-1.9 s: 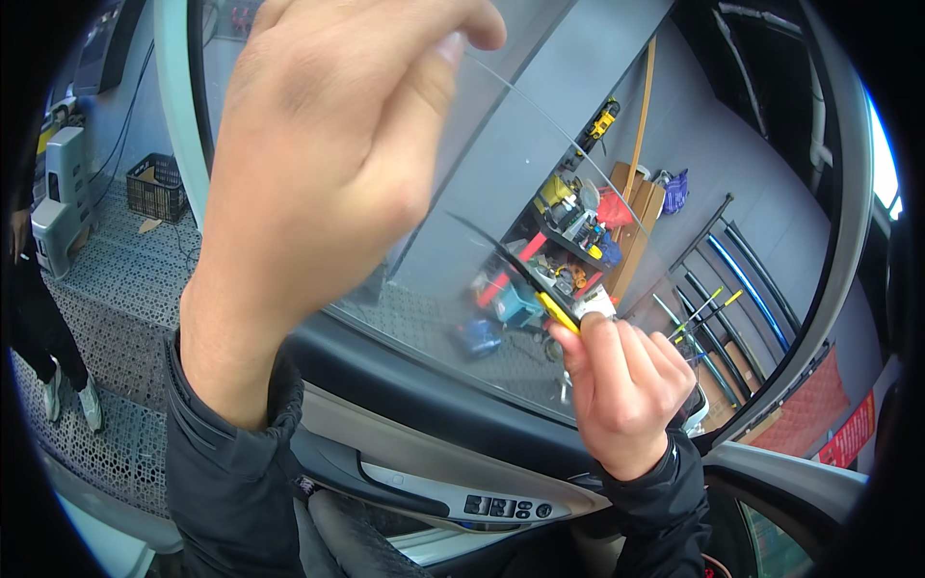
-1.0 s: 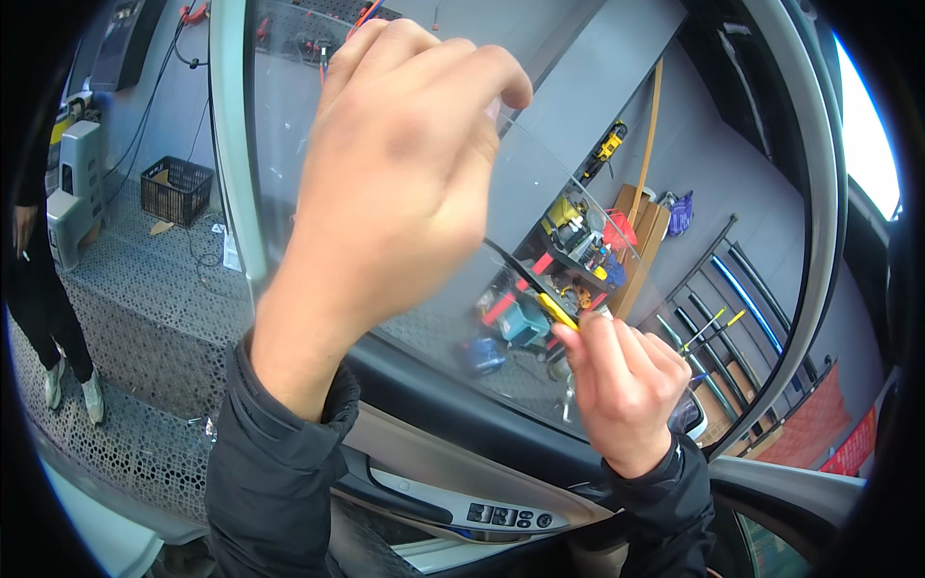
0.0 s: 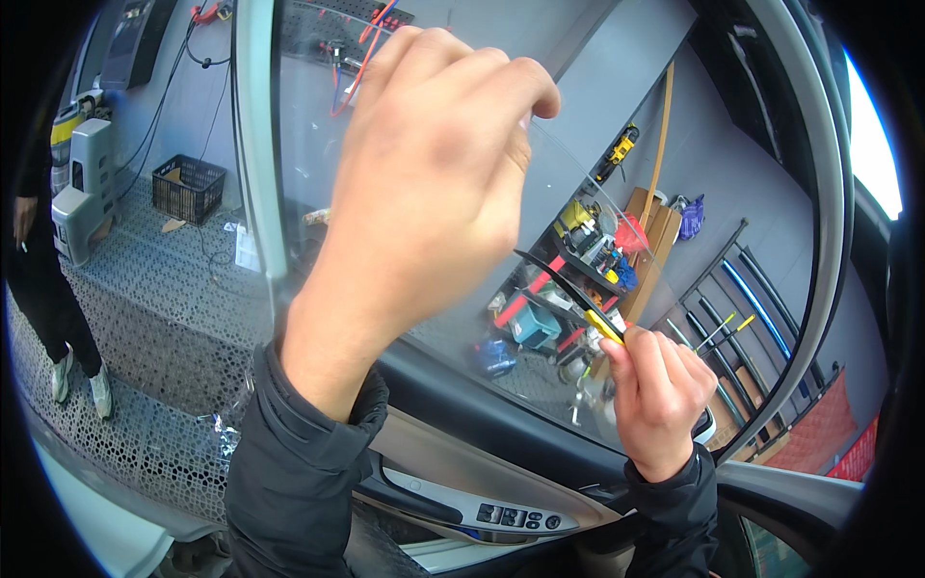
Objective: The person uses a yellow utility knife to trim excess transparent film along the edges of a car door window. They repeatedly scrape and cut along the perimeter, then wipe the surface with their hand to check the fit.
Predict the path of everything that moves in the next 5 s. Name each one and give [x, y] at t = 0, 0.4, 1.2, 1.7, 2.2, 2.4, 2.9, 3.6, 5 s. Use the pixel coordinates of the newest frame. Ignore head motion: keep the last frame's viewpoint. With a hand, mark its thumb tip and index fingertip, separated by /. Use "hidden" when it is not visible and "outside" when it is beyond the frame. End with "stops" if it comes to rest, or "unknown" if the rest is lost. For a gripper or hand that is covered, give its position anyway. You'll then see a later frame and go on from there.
yellow and black utility knife: [603, 327] [604, 326] [585, 324] [597, 330] [574, 336] [581, 341] [555, 340] [464, 453] [374, 507]
left hand: [516, 103]/[540, 107] [521, 106]/[541, 108] [512, 108]/[527, 111] [515, 117]/[532, 120] [514, 117]/[532, 121] [503, 142]/[537, 129] [488, 151]/[517, 121] [461, 449]/[451, 409] [351, 475]/[356, 476]
right hand: [596, 345]/[625, 345] [604, 343]/[627, 344] [586, 343]/[614, 349] [594, 348]/[624, 352] [577, 354]/[602, 354] [582, 359]/[606, 363] [583, 359]/[588, 364] [455, 463]/[451, 468] [383, 524]/[369, 518]

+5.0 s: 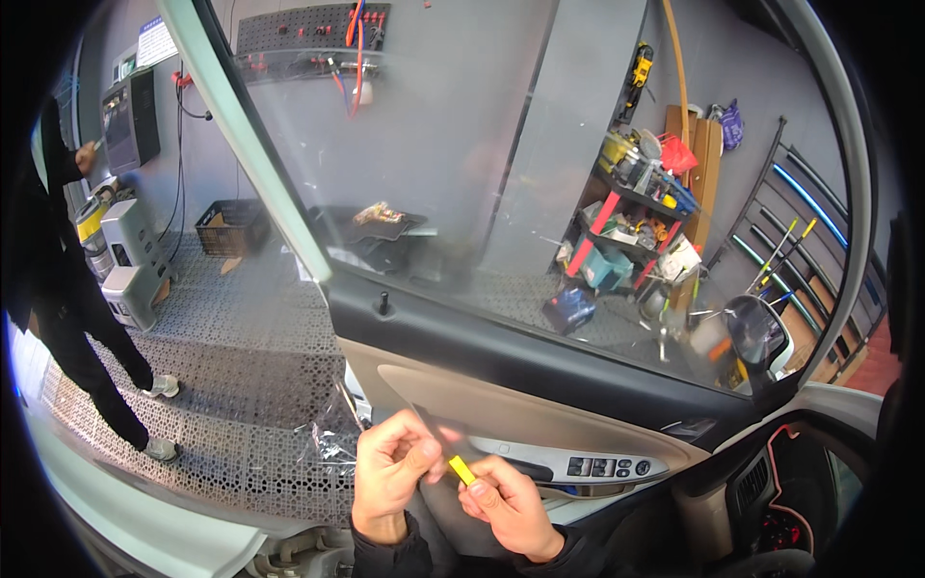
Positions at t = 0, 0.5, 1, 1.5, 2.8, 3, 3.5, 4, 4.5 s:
yellow and black utility knife: [461, 470] [483, 465] [558, 436] [557, 450] [630, 466] [625, 467] [639, 460] [655, 464] [658, 458]
left hand: [433, 441]/[441, 442] [465, 447]/[470, 447] [428, 391]/[348, 319] [622, 243]/[565, 157] [566, 288]/[597, 235] [620, 352]/[648, 299] [572, 345]/[595, 287] [608, 344]/[608, 338] [582, 285]/[593, 262]
right hand: [472, 485]/[459, 482] [488, 476]/[479, 489] [555, 447]/[544, 454] [558, 460]/[547, 471] [628, 478]/[610, 479] [626, 478]/[605, 478] [639, 471]/[621, 474] [655, 473]/[634, 478] [658, 468]/[636, 473]

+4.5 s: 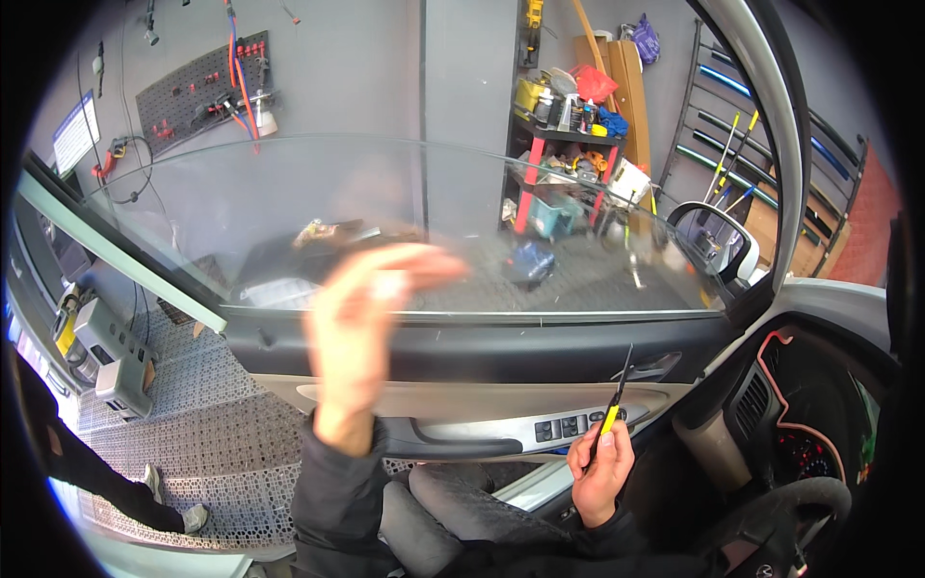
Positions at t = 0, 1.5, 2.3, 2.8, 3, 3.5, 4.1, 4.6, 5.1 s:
yellow and black utility knife: [608, 419] [576, 397] [166, 223] [178, 180] [188, 187] [205, 215] [207, 200] [208, 190] [209, 208]
left hand: [390, 281]/[418, 246] [121, 277]/[98, 270] [123, 219]/[90, 222] [116, 227]/[90, 221] [117, 227]/[90, 223] [120, 225]/[90, 222] [112, 235]/[93, 216] stops
right hand: [610, 431]/[589, 439] [570, 429]/[576, 394] [142, 283]/[159, 190] [201, 193]/[161, 174] [215, 185]/[168, 192] [218, 217]/[196, 215] [228, 228]/[198, 218] [236, 207]/[190, 210] [233, 227]/[193, 220]

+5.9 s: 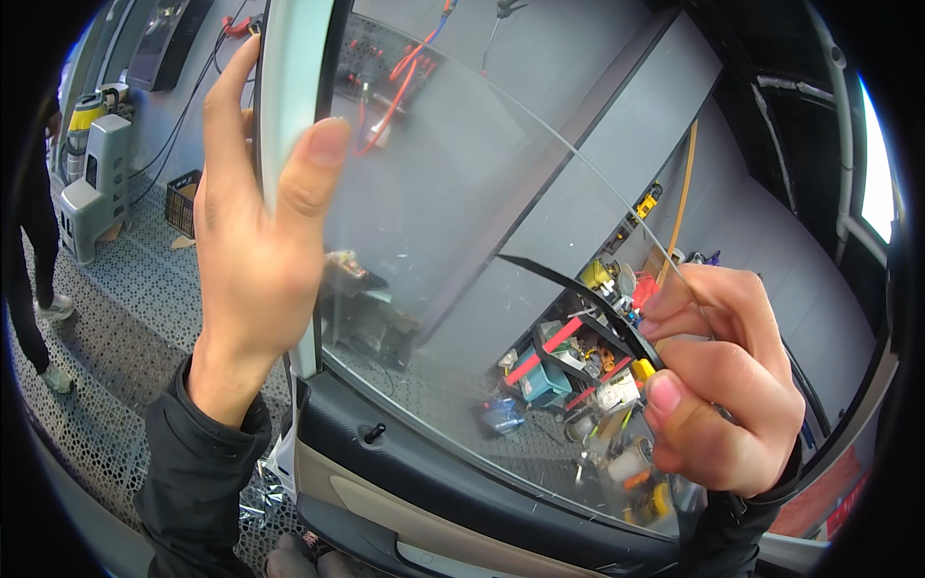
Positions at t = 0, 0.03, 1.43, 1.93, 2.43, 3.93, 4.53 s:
right hand: [642, 388]/[641, 393] [641, 389]/[641, 393] [644, 388]/[644, 396] [644, 390]/[658, 389] [648, 395]/[644, 401] [634, 399]/[631, 396] [630, 404]/[639, 389]

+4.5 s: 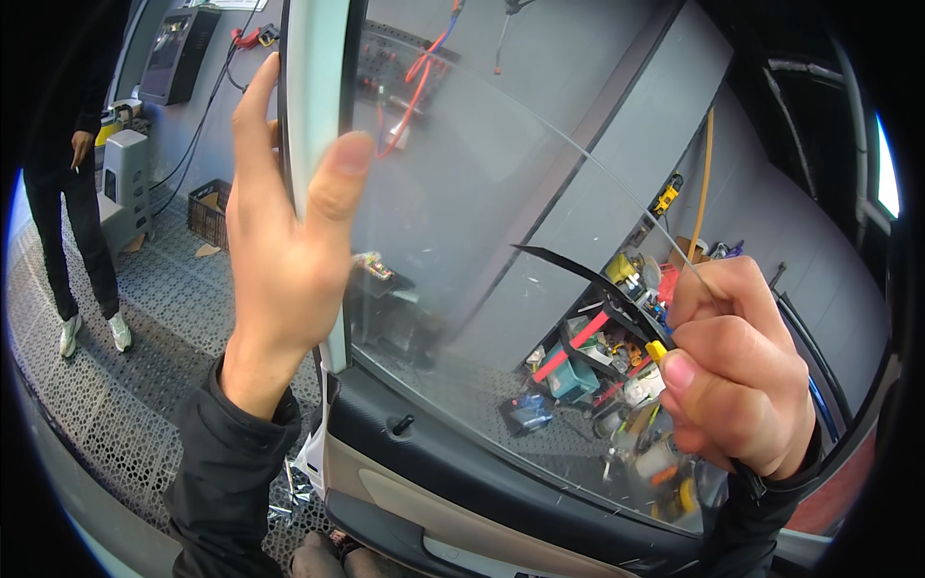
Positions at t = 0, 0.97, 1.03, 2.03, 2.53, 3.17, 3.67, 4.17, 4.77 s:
yellow and black utility knife: [658, 351] [657, 360] [657, 359] [649, 352] [661, 344] [693, 340] [756, 278] [760, 278] [735, 264]
left hand: [356, 142]/[303, 77] [357, 141]/[286, 69] [360, 143]/[279, 64] [363, 147]/[286, 67] [361, 151]/[290, 67] [363, 159]/[279, 75] [574, 362]/[522, 231] [471, 335]/[446, 214] [332, 274]/[342, 209]
right hand: [651, 394]/[657, 376] [661, 390]/[662, 383] [659, 390]/[664, 381] [646, 396]/[658, 374] [667, 373]/[677, 370] [681, 419]/[703, 343] [806, 345]/[758, 237] [798, 346]/[752, 231] [713, 344]/[730, 288]

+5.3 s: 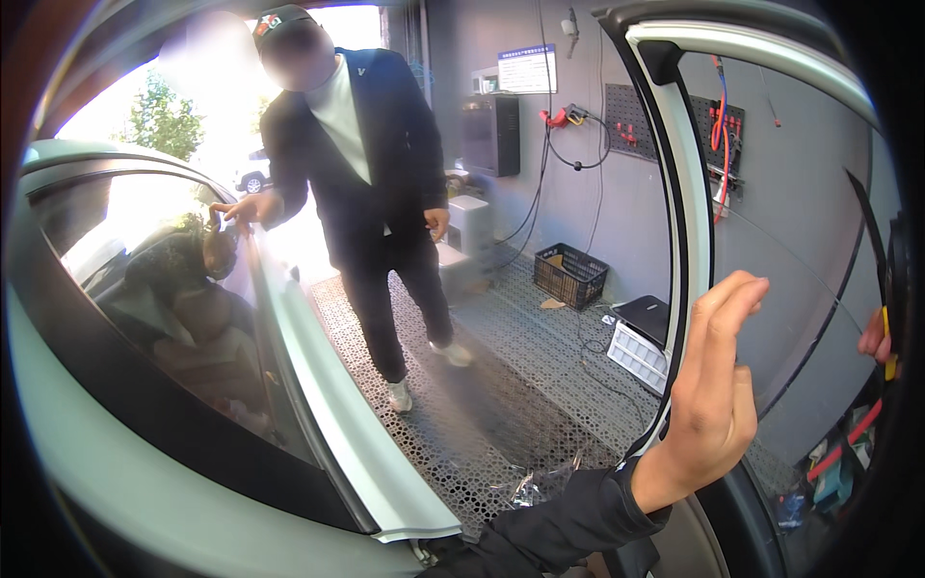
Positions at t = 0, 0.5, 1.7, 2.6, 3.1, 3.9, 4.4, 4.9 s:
yellow and black utility knife: [876, 309] [877, 306] [827, 369] [829, 362] [835, 354] [832, 372] [826, 375] [835, 362]
left hand: [722, 351]/[752, 276] [708, 376]/[735, 285] [720, 352]/[768, 298] [721, 326]/[775, 283] [722, 159]/[669, 135] [713, 166]/[673, 146] [714, 161]/[672, 145] [726, 156]/[677, 145]

